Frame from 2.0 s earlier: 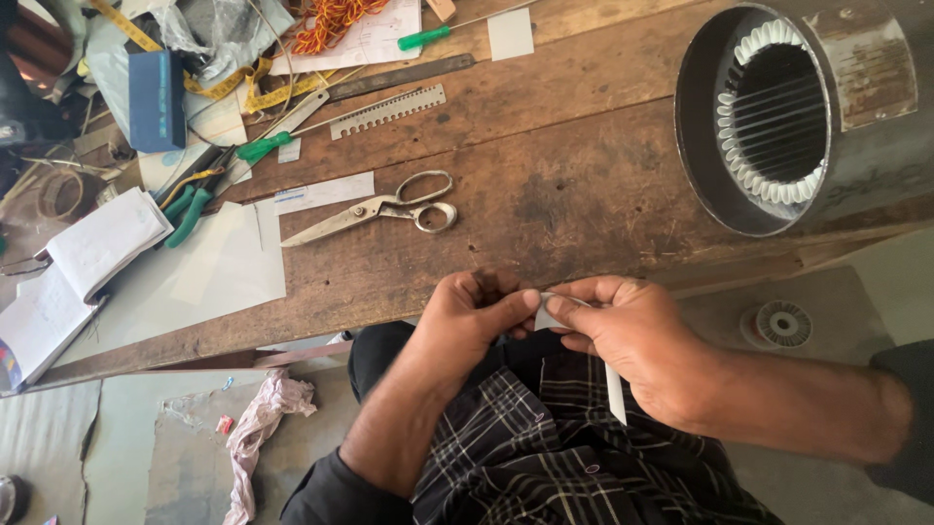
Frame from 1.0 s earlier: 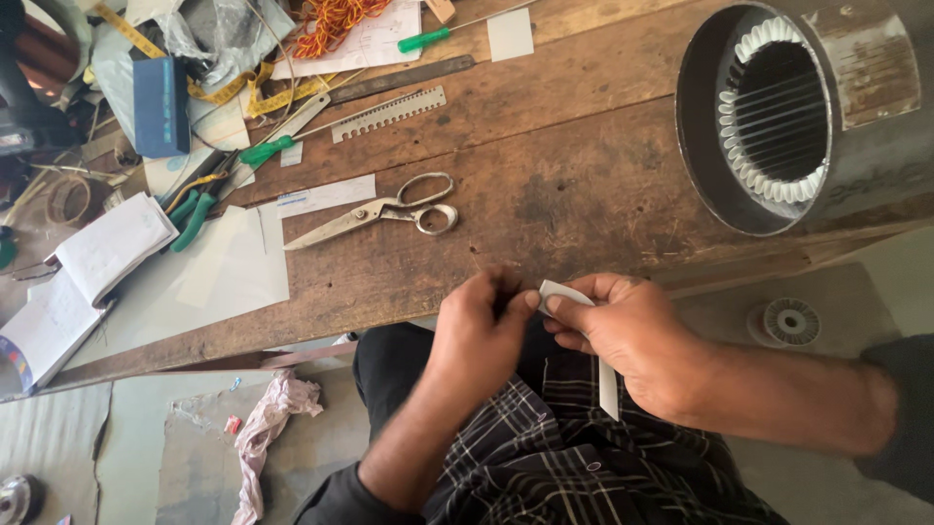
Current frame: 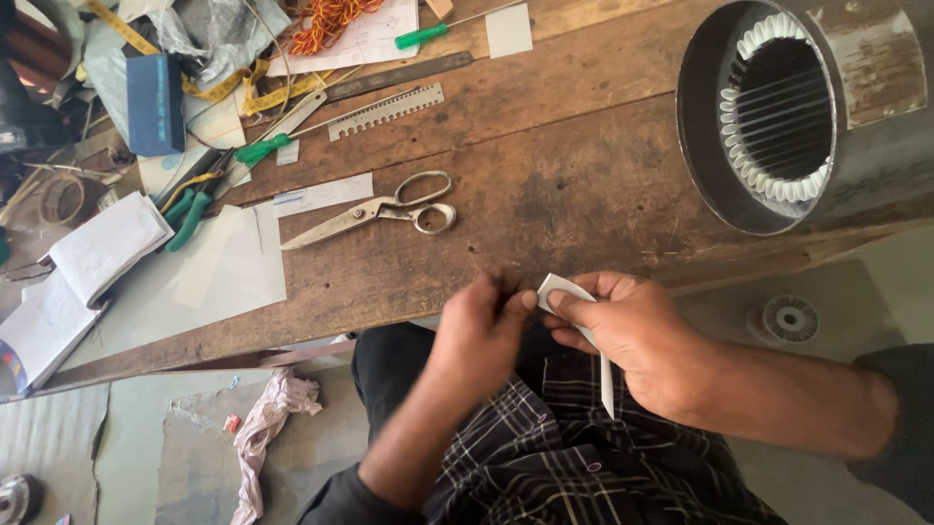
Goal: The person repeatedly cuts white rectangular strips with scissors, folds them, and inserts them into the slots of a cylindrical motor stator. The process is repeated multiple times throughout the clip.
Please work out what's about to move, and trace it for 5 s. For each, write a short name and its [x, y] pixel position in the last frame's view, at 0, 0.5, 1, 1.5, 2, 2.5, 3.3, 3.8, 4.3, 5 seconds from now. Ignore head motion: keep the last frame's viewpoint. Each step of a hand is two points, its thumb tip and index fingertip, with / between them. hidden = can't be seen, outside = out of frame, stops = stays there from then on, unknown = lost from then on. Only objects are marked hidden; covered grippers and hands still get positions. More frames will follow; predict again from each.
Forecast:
white paper strip: [584, 300] [584, 334] [543, 283] [544, 344] [594, 325] [579, 320] [562, 319] [559, 314] [582, 301] [581, 298]
left hand: [529, 296]/[521, 293] [528, 294]/[521, 294] [474, 253]/[469, 258] [557, 271]/[558, 251] [522, 288]/[519, 277] [537, 289]/[525, 282] [543, 294]/[539, 302] [539, 292]/[539, 296] [540, 288]/[530, 289] [536, 294]/[523, 291]
right hand: [553, 296]/[553, 296] [556, 300]/[549, 305] [568, 291]/[567, 297] [549, 297]/[539, 304] [568, 261]/[548, 284] [562, 289]/[555, 293] [561, 303]/[552, 306] [563, 299]/[555, 301] [553, 304]/[549, 308] [555, 301]/[553, 300]

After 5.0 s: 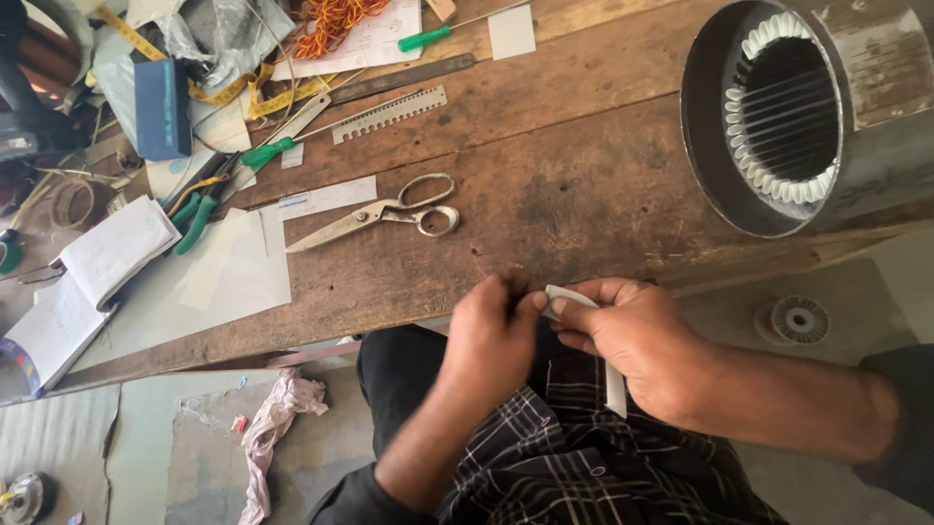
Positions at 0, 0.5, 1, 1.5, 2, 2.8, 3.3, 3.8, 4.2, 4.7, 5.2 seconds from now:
white paper strip: [584, 300] [583, 293] [586, 289] [592, 292] [583, 301] [545, 276] [513, 295] [516, 363] [545, 306] [538, 287] [546, 289]
metal scissors: [376, 211] [376, 211] [376, 211] [376, 211] [376, 211] [376, 211] [376, 211] [376, 211] [385, 214] [428, 207] [537, 242]
left hand: [538, 297]/[524, 294] [538, 294]/[527, 288] [537, 294]/[525, 289] [541, 300]/[529, 294] [543, 283]/[533, 286] [469, 265]/[465, 264] [487, 259]/[502, 250] [550, 283]/[538, 283] [384, 233]/[371, 212] [460, 231]/[452, 212] [561, 248]/[532, 238]
right hand: [557, 303]/[555, 303] [557, 295]/[555, 295] [567, 291]/[564, 291] [568, 295]/[563, 296] [557, 303]/[550, 307] [603, 276]/[592, 289] [583, 289]/[567, 307] [574, 301]/[562, 314] [609, 280]/[605, 293] [596, 258]/[579, 277] [596, 261]/[579, 279]

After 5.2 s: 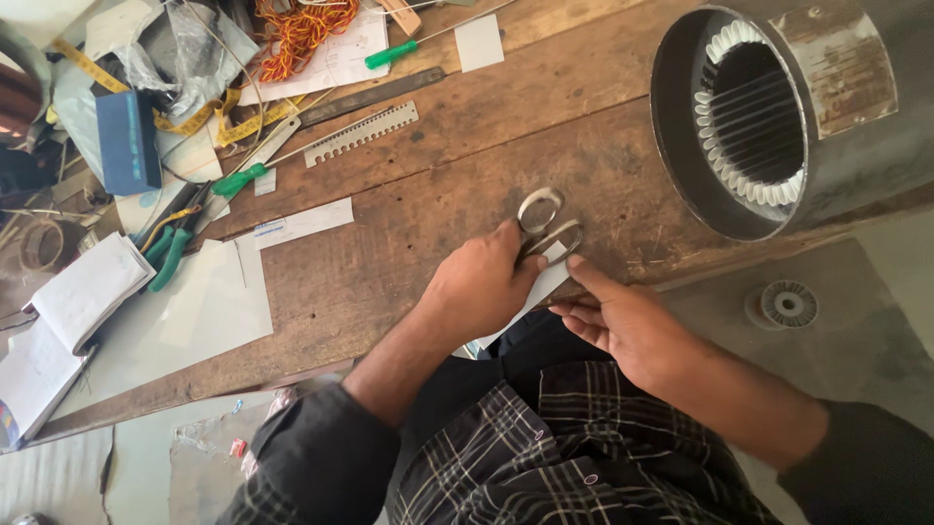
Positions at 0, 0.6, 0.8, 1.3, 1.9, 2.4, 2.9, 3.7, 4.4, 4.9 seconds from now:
white paper strip: [531, 298] [535, 307] [535, 309] [530, 308] [539, 320] [531, 304] [561, 252] stops
metal scissors: [517, 254] [528, 246] [522, 252] [515, 241] [531, 246] [510, 233] [473, 222] [455, 270] [458, 283] [473, 275]
left hand: [542, 257]/[513, 248] [555, 256]/[518, 242] [551, 258]/[514, 246] [543, 253]/[509, 240] [548, 257]/[514, 246] [560, 256]/[506, 223] [505, 217]/[481, 209] [480, 275]/[447, 267] [482, 291]/[450, 281] [509, 282]/[471, 284]
right hand: [579, 266]/[564, 285] [580, 271]/[560, 289] [580, 273]/[560, 291] [584, 270]/[564, 288] [584, 276]/[566, 293] [586, 271]/[564, 290] [551, 268]/[538, 286] [508, 294]/[510, 319] [512, 294]/[513, 320] [554, 295]/[553, 309]

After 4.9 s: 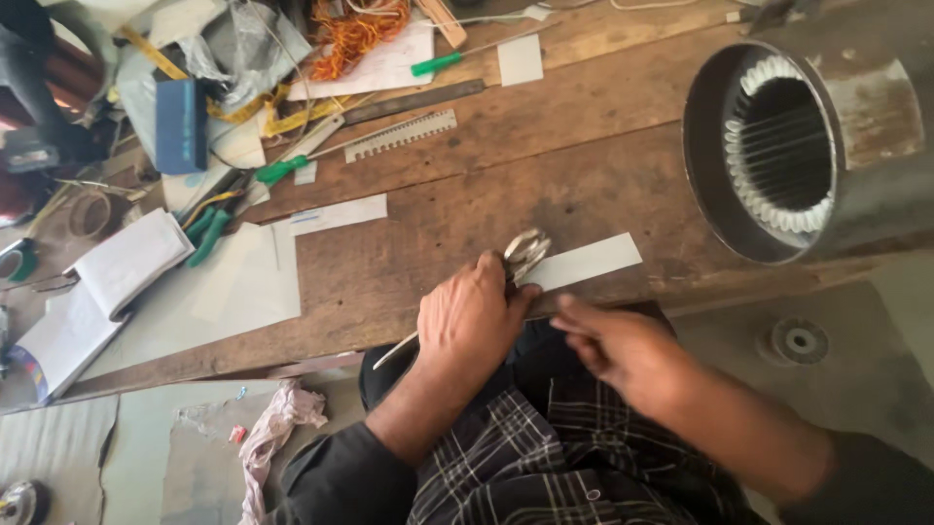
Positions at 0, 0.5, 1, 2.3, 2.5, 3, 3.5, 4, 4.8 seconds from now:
white paper strip: [579, 264] [586, 276] [560, 268] [563, 268] [564, 269] [553, 276] [534, 298] [569, 296] [573, 300]
metal scissors: [499, 277] [551, 223] [473, 285] [467, 276] [472, 278] [464, 270] [473, 265] [552, 269] [550, 272]
left hand: [531, 288]/[494, 287] [595, 243]/[556, 214] [492, 287]/[466, 278] [483, 285]/[455, 270] [486, 281]/[457, 264] [508, 285]/[459, 265] [503, 276]/[472, 262] [569, 277]/[539, 261] [569, 279]/[538, 265]
right hand: [572, 306]/[570, 320] [561, 310]/[555, 325] [538, 286]/[526, 309] [521, 298]/[524, 328] [523, 299]/[526, 326] [609, 285]/[611, 303] [595, 284]/[599, 309] [594, 295]/[602, 319] [597, 298]/[602, 324]

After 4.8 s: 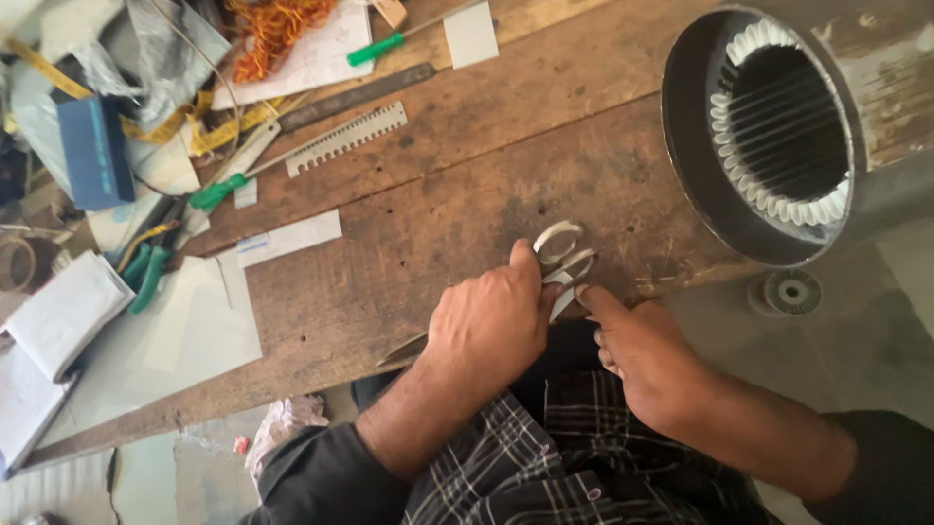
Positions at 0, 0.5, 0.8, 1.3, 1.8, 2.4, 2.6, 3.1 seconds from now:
white paper strip: [560, 300] [523, 314] [528, 312] [588, 355] [596, 325] [625, 122] [566, 142] [568, 141]
metal scissors: [531, 277] [456, 247] [383, 242] stops
left hand: [552, 286]/[517, 271] [461, 252]/[459, 229] [469, 291]/[466, 253] [579, 337]/[578, 322] [603, 373]/[608, 310] [692, 126]/[698, 83] [699, 123]/[709, 91] [677, 148]/[712, 107]
right hand: [586, 296]/[593, 324] [587, 284]/[597, 309] [588, 284]/[590, 303] [614, 328]/[603, 336] [630, 315]/[623, 308] [673, 273]/[657, 294] stops

